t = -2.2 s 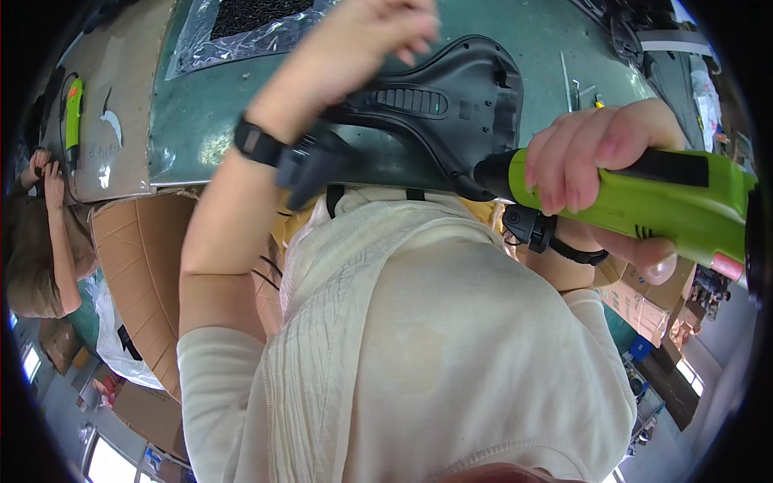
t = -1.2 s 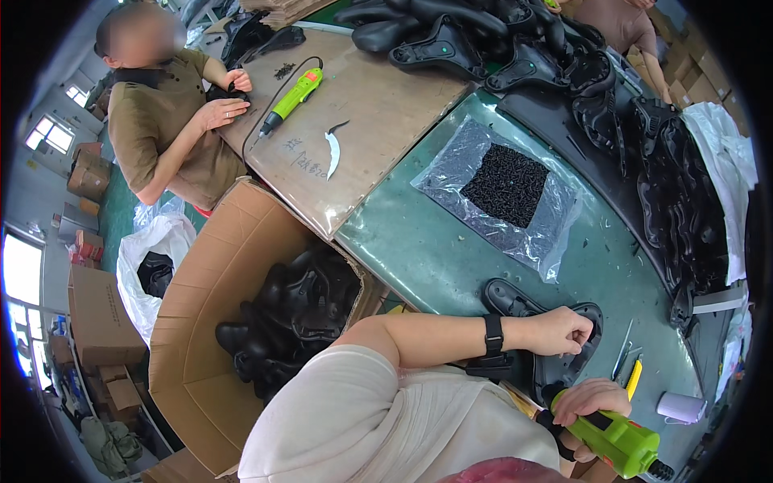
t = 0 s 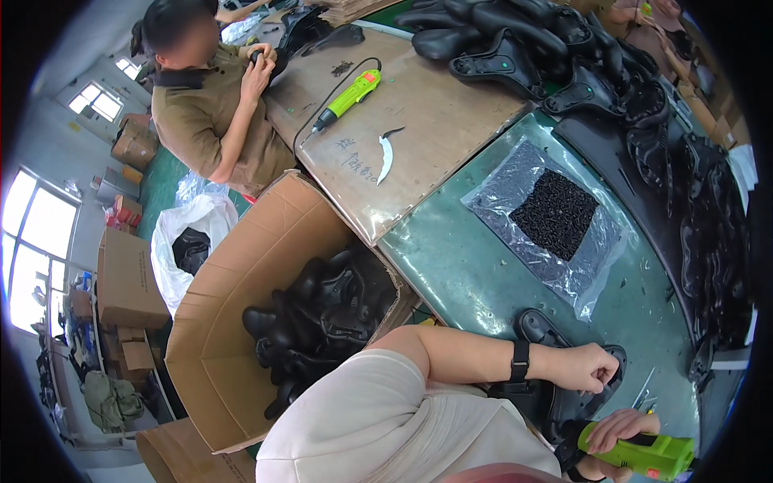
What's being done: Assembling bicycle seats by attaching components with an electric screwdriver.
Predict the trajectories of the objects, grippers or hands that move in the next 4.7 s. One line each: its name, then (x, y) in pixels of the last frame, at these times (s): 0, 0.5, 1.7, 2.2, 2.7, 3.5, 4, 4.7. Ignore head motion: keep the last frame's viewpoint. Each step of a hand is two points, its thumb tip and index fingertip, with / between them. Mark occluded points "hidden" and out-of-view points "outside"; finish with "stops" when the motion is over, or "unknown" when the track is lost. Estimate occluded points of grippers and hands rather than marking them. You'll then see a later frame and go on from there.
green electric screwdriver: (630, 448) (611, 475) (599, 477) (589, 481) (591, 476) (653, 380) (631, 387) (631, 387)
black scissors: hidden hidden hidden hidden hidden hidden (619, 435) (646, 420)
right hand: (621, 479)/(632, 428) outside/(615, 445) outside/(598, 458) outside/(583, 465) outside/(570, 458) (662, 360)/(653, 354) (649, 427)/(646, 427) (646, 422)/(652, 383)

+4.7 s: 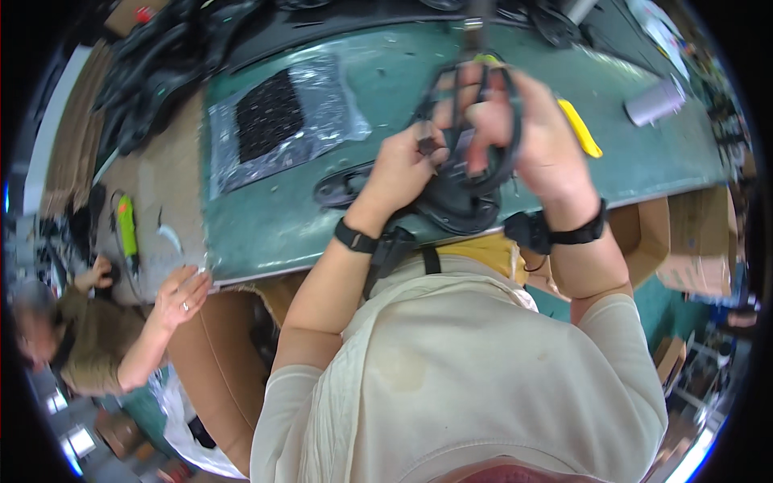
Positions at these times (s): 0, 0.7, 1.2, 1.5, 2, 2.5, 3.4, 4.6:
green electric screwdriver: (487, 63) (487, 63) (487, 63) (487, 63) (519, 130) (616, 150) (605, 155) (606, 213)
black scissors: (476, 109) (184, 198) hidden hidden hidden hidden hidden hidden
left hand: (441, 152)/(437, 147) (456, 149)/(446, 144) (447, 149)/(446, 145) (447, 156)/(445, 153) (445, 155)/(442, 154) (443, 154)/(438, 151) (452, 162)/(458, 161) (474, 151)/(475, 152)
right hand: (478, 110)/(453, 83) (187, 220)/(182, 197) (378, 84)/(359, 85) (542, 105)/(536, 106) (498, 104)/(509, 97) (666, 123)/(642, 77) (709, 187)/(670, 104) (686, 288)/(606, 193)

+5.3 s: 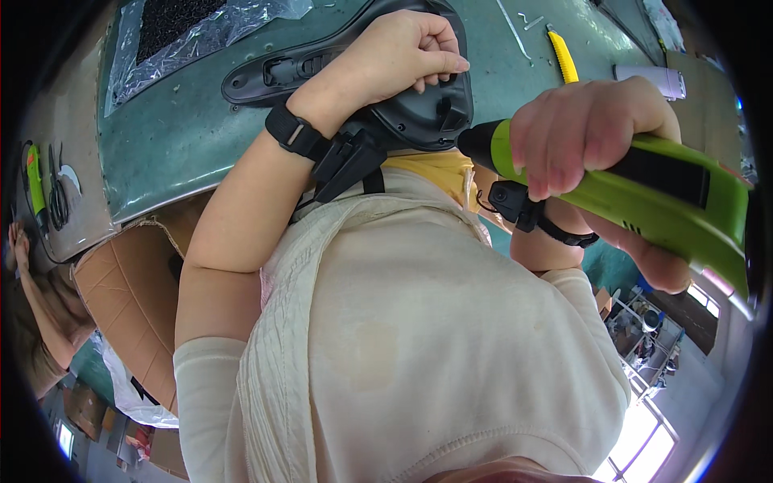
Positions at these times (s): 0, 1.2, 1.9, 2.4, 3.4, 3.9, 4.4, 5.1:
green electric screwdriver: (610, 181) (638, 102) (661, 134) (639, 135) (635, 61) (626, 48) (630, 6) hidden
left hand: (461, 66)/(452, 64) (461, 38)/(459, 61) (457, 47)/(444, 56) (458, 61)/(455, 64) (438, 26)/(448, 45) (438, 22)/(447, 40) (391, 1)/outside outside
right hand: (655, 333)/(614, 159) (722, 226)/(709, 118) (696, 258)/(661, 112) (661, 269)/(609, 119) (726, 153)/(691, 67) (720, 149)/(693, 51) unknown

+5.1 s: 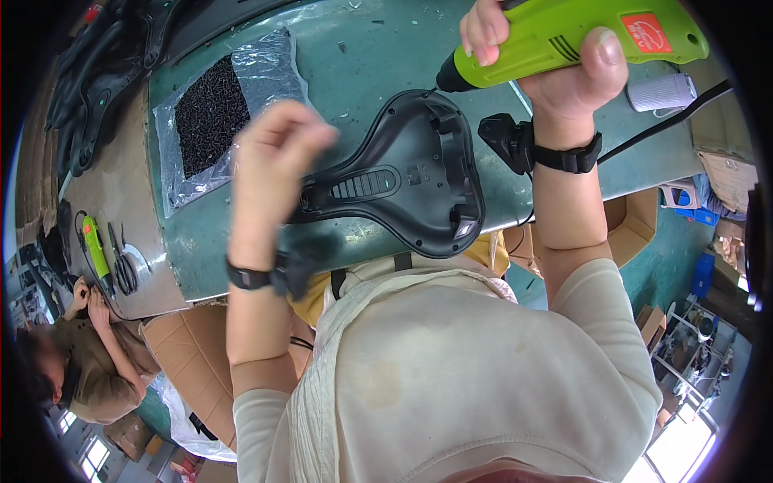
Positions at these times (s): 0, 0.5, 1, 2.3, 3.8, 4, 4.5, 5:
green electric screwdriver: (562, 39) (509, 15) (552, 29) (604, 101) (553, 46) (564, 67) (580, 84) (595, 103)
black bicycle seat with base shell: (405, 179) (405, 179) (405, 179) (405, 179) (398, 176) (410, 170) (400, 183) (195, 376)
left hand: (321, 129)/(316, 130) (441, 195)/(435, 192) (422, 152)/(422, 166) (387, 126)/(366, 102) (387, 139)/(365, 132) (409, 143)/(379, 132) (393, 143)/(374, 134) (162, 396)/(154, 397)
right hand: (631, 39)/outside outside (686, 47)/outside (715, 191)/(635, 54) (558, 94)/(473, 44) (592, 67)/(536, 23) unknown

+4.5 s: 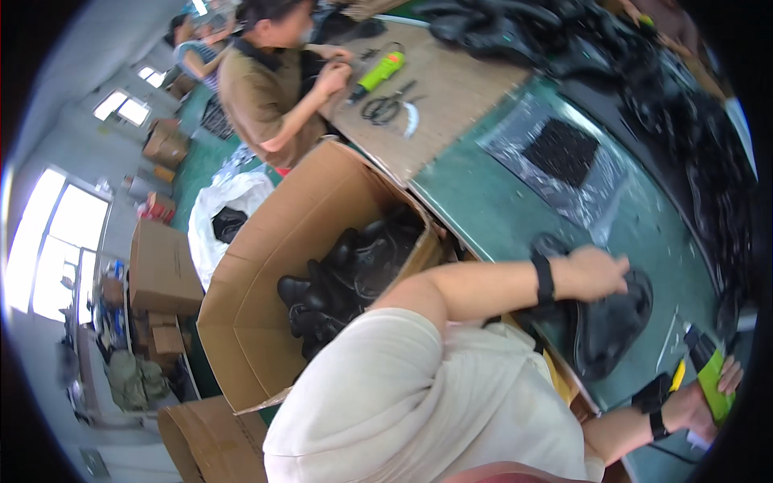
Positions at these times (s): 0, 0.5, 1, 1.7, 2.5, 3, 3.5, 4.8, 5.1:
green electric screwdriver: (704, 344) (702, 358) (694, 330) (695, 339) (699, 346) (701, 341) (696, 340) (689, 345) (688, 333)
black bicycle seat with base shell: (594, 308) (328, 201) hidden hidden hidden hidden hidden hidden hidden
left hand: (618, 287)/(614, 273) (301, 167)/(292, 158) (588, 274)/(594, 267) (610, 286)/(615, 282) (601, 318)/(609, 314) (603, 316)/(609, 311) (607, 243)/(610, 239) (644, 279)/(632, 286) (646, 287)/(640, 279)

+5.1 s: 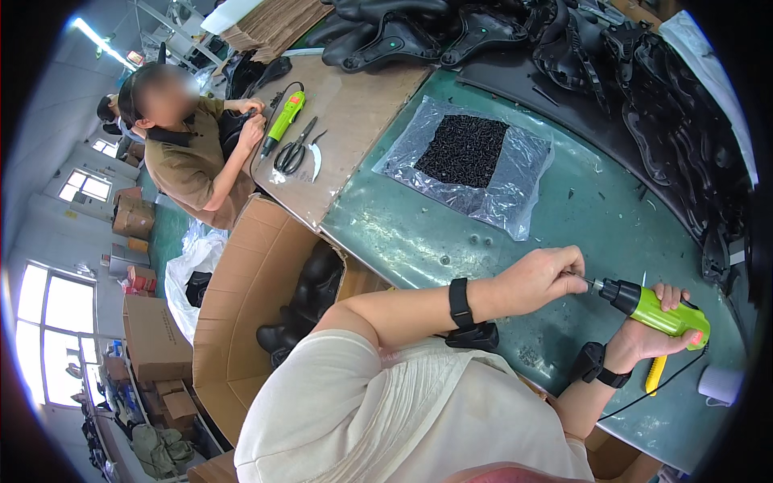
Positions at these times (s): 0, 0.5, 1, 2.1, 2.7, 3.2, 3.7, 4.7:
green electric screwdriver: (655, 309) (649, 305) (653, 312) (691, 341) (679, 335) (675, 336) (680, 330) (686, 334)
black bicycle seat with green dot: (391, 45) (391, 45) (401, 43) (559, 317) stops
black plastic seat base shell: hidden hidden hidden hidden hidden hidden (651, 159) (587, 180)
small black screw: (583, 279) (570, 281) (579, 290) (651, 260) (626, 276) (626, 298) (645, 286) hidden
left hand: (581, 281)/(573, 272) (402, 83)/(393, 76) (378, 78)/(364, 53) (486, 300)/(522, 268) (630, 162)/(676, 160) (678, 174)/(703, 173) (645, 154)/(671, 156) (593, 139)/(592, 130)
right hand: (694, 330)/(684, 297) (690, 316)/(680, 291) (694, 323)/(686, 301) (710, 383)/(713, 347) (702, 369)/(702, 338) (705, 364)/(703, 336) stops

